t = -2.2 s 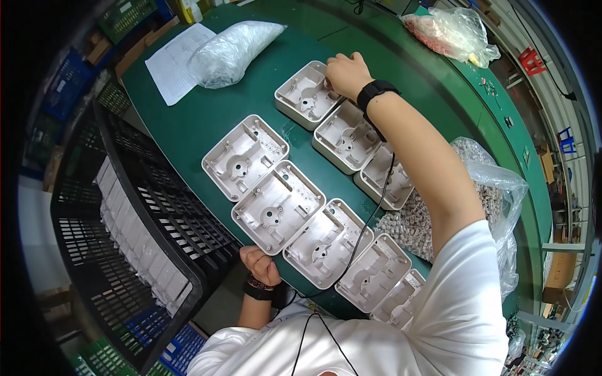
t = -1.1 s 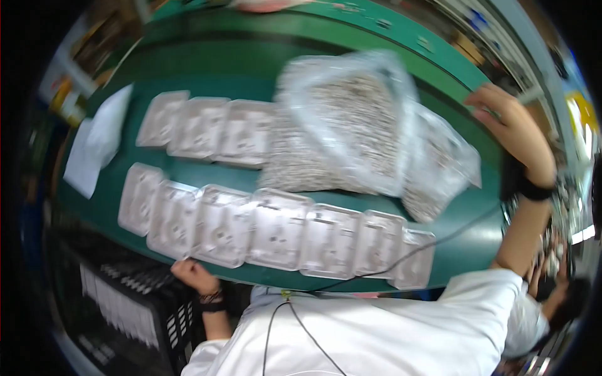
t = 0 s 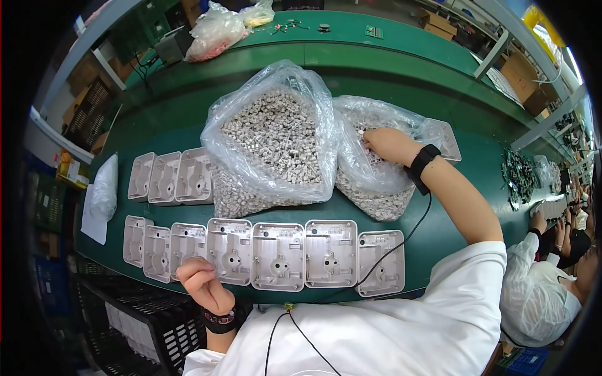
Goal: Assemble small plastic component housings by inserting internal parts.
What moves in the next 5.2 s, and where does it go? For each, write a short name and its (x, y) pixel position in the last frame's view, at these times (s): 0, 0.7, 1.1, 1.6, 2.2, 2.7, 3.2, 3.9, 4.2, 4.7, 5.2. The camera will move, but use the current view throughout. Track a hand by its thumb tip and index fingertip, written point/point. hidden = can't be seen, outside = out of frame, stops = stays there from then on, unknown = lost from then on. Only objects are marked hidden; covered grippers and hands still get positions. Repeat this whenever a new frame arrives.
small white plastic button: hidden hidden hidden (391, 279) (407, 294) (383, 264) (364, 240) hidden hidden hidden hidden
small white plastic button: hidden hidden hidden hidden hidden hidden hidden (334, 277) (323, 283) (331, 273) (316, 260)
left hand: (210, 272)/(210, 274) (327, 192)/(349, 187) (382, 263)/(407, 267) (387, 270)/(395, 282) (402, 300)/(405, 295) (380, 304)/(375, 307) (345, 289)/(358, 269) (353, 290)/(345, 247) (346, 304)/(342, 268) (334, 283)/(320, 272) (321, 276)/(312, 265)
right hand: (367, 143)/(370, 141) (347, 164)/(355, 160) (359, 294)/(362, 281) (379, 294)/(393, 276) (404, 297)/(408, 288) (403, 307)/(415, 293) (378, 243)/(376, 238) (361, 269)/(347, 266) (344, 274)/(334, 269) (335, 278)/(325, 261) (337, 262)/(324, 258)

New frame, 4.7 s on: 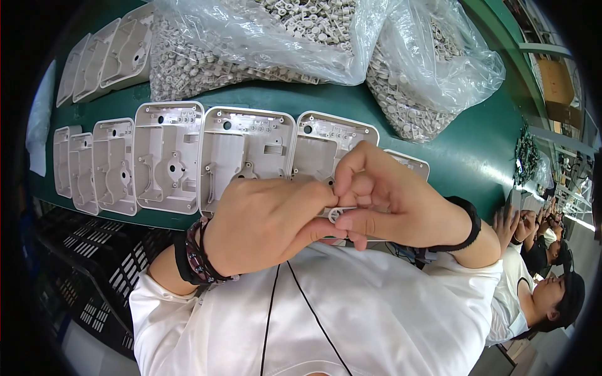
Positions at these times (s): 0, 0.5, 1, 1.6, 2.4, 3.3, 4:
small white plastic button: (337, 214) (314, 189) hidden hidden (314, 129) hidden hidden
left hand: (337, 232)/(318, 210) (317, 214)/(303, 192) (308, 208)/(305, 176) (302, 212)/(298, 191) (287, 208)/(298, 175) (219, 257)/(234, 160) (218, 182)/(208, 163)
right hand: (343, 226)/(330, 193) (349, 197)/(333, 191) (349, 202)/(344, 185) (359, 156)/(346, 143) (346, 144)/(325, 134) (251, 212)/(227, 206) (250, 143)/(239, 135)

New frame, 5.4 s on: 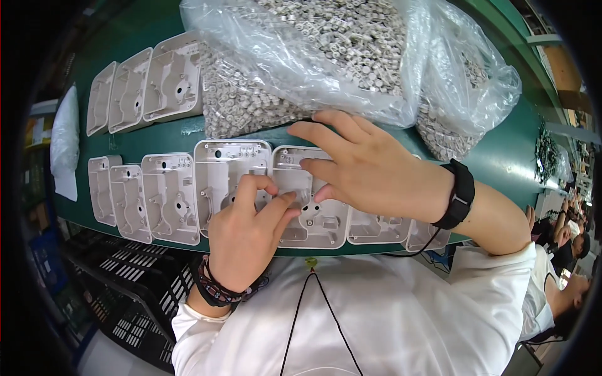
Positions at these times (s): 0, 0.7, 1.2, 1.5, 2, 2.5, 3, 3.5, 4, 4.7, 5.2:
white plastic housing: (101, 190) (101, 190) (101, 190) (101, 190) (101, 190) (101, 190) (103, 175) (128, 181) (242, 220) (239, 194) (239, 194)
white plastic housing: (130, 202) (130, 202) (130, 202) (130, 202) (130, 202) (130, 202) (142, 182) (172, 189) (316, 235) (315, 191) (315, 191)
white plastic housing: (170, 198) (170, 198) (170, 198) (170, 198) (170, 198) (170, 198) (183, 172) (224, 180) (382, 224) (388, 186) (388, 186)
white plastic housing: (229, 179) (229, 179) (229, 179) (229, 179) (229, 179) (229, 179) (243, 158) (292, 164) (429, 207) (426, 202) (434, 209)
white plastic housing: (310, 199) (314, 198) (314, 197) (379, 208) (404, 221) (467, 158) (511, 121) stops
white plastic housing: (380, 222) (380, 222) (396, 199) (442, 203) (452, 198) (498, 146) (524, 121) (527, 130) stops
white plastic housing: (428, 236) (428, 206) (442, 202) (477, 208) (491, 206) (519, 145) (533, 158) (555, 182) (555, 182) hidden hidden
left hand: (292, 216)/(287, 198) (292, 222)/(293, 199) (314, 229)/(311, 200) (373, 252)/(375, 223) (397, 251)/(400, 239) (306, 229)/(314, 224) (81, 173)/(78, 169) (110, 185)/(111, 185) (199, 203)/(196, 196) (182, 181)/(178, 168) (501, 207)/(461, 193)
right hand: (328, 196)/(313, 168) (438, 204)/(446, 177) (402, 235)/(421, 204) (421, 231)/(453, 202) (427, 218)/(466, 196) (492, 159)/(508, 139) (535, 115)/(546, 114) (371, 247)/(361, 214) (431, 237)/(444, 210) (419, 245)/(434, 217) (422, 274)/(446, 246)

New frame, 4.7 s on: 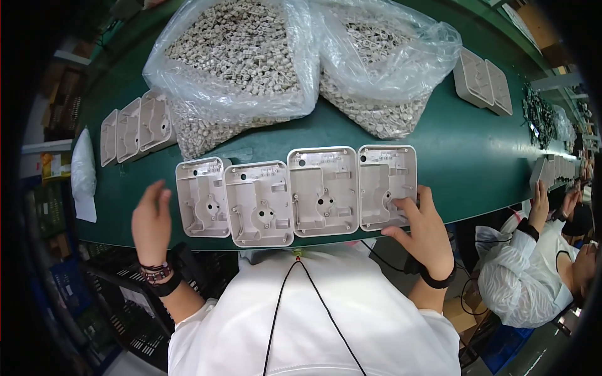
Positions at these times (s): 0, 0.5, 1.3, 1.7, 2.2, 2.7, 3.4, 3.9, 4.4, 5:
white plastic housing: (388, 187) (320, 207) stops
small white plastic button: hidden (327, 218) (381, 221) (391, 148) (364, 161) hidden hidden hidden hidden hidden
small white plastic button: hidden hidden hidden hidden hidden (287, 193) (291, 199) (303, 156) (303, 160) hidden
left hand: (169, 193)/(167, 185) (326, 137)/(376, 158) (377, 217)/(363, 234) (346, 213)/(357, 189) (346, 217)/(362, 187) (227, 177)/(305, 109) (291, 208)/(290, 201) (293, 224)/(290, 209) (291, 224)/(296, 202) (180, 208)/(234, 143)
right hand: (386, 232)/(398, 201) (345, 246)/(347, 209) (381, 234)/(390, 222) (404, 160)/(404, 152) (386, 162)/(378, 160) (316, 197)/(304, 186) (303, 209)/(295, 198) (320, 155)/(311, 146) (317, 160)/(313, 158) (254, 212)/(243, 203)

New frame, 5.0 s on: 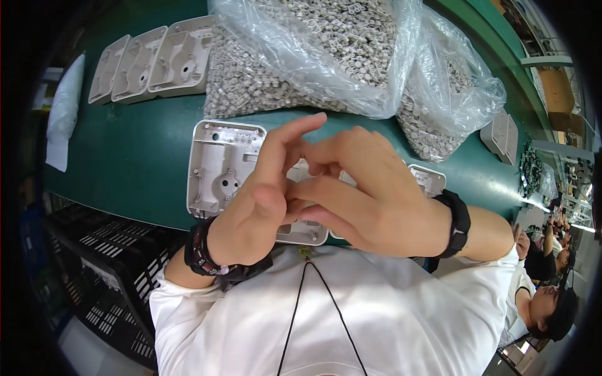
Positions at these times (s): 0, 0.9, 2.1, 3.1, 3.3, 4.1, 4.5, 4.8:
white plastic housing: (224, 169) (224, 169) (224, 169) (224, 169) (222, 179) (226, 186) stops
white plastic housing: (303, 211) (303, 211) (303, 211) (303, 211) (303, 211) (303, 211) (299, 195) (295, 195)
white plastic housing: (348, 213) (348, 213) (348, 213) (348, 213) (348, 213) (348, 213) (363, 190) (373, 196)
white plastic housing: (428, 180) (428, 180) (428, 180) (428, 180) (428, 180) (428, 180) (416, 202) (424, 198)
small white plastic button: hidden (282, 200) (282, 159) hidden hidden hidden hidden hidden
left hand: (272, 198)/(315, 121) (282, 208)/(277, 192) (254, 194)/(247, 175) (168, 136)/(173, 121) (205, 165)/(201, 144) (205, 172)/(203, 154) (197, 170)/(194, 160) (192, 170)/(186, 160)
right hand: (318, 209)/(312, 197) (289, 213)/(284, 175) (315, 165)/(300, 163) (215, 141)/(204, 134) (237, 129)/(232, 123) (241, 158)/(229, 151) (438, 209)/(438, 192) (384, 229)/(400, 198)

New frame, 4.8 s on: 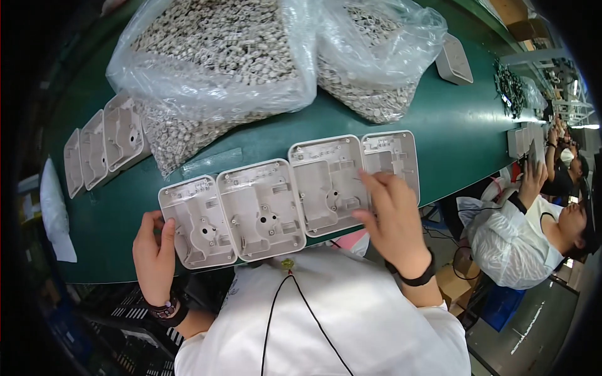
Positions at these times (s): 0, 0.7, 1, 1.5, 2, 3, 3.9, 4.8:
white plastic housing: (198, 223) (365, 184) (419, 164) (451, 104) (462, 116) stops
white plastic housing: (262, 210) (415, 172) (453, 154) (475, 105) (487, 107) (487, 107) hidden hidden
white plastic housing: (329, 184) (441, 148) (463, 134) (482, 98) (495, 101) (502, 104) hidden hidden
white plastic housing: (391, 164) (476, 150) (492, 135) (498, 100) (512, 107) (517, 108) hidden hidden
white plastic housing: (73, 163) (73, 163) (73, 163) (73, 163) (69, 170) (126, 257) (252, 199) (250, 202)
white plastic housing: (93, 149) (93, 149) (93, 149) (93, 149) (97, 147) (165, 250) (326, 191) (326, 191)
white plastic housing: (123, 132) (123, 132) (123, 132) (123, 132) (136, 124) (209, 232) (390, 176) (390, 176)
left hand: (169, 220)/(162, 213) (322, 216)/(317, 174) (402, 195)/(394, 161) (447, 150)/(447, 134) (107, 121)/(74, 122) (173, 239)/(132, 225) (272, 218)/(266, 178) (209, 213)/(210, 190)
right hand: (363, 209)/(366, 173) (418, 171)/(450, 143) (444, 153)/(469, 127) (468, 109)/(480, 93) (481, 111)/(492, 101) (312, 250)/(289, 218) (437, 93)/(427, 68) (374, 17)/(371, 15)

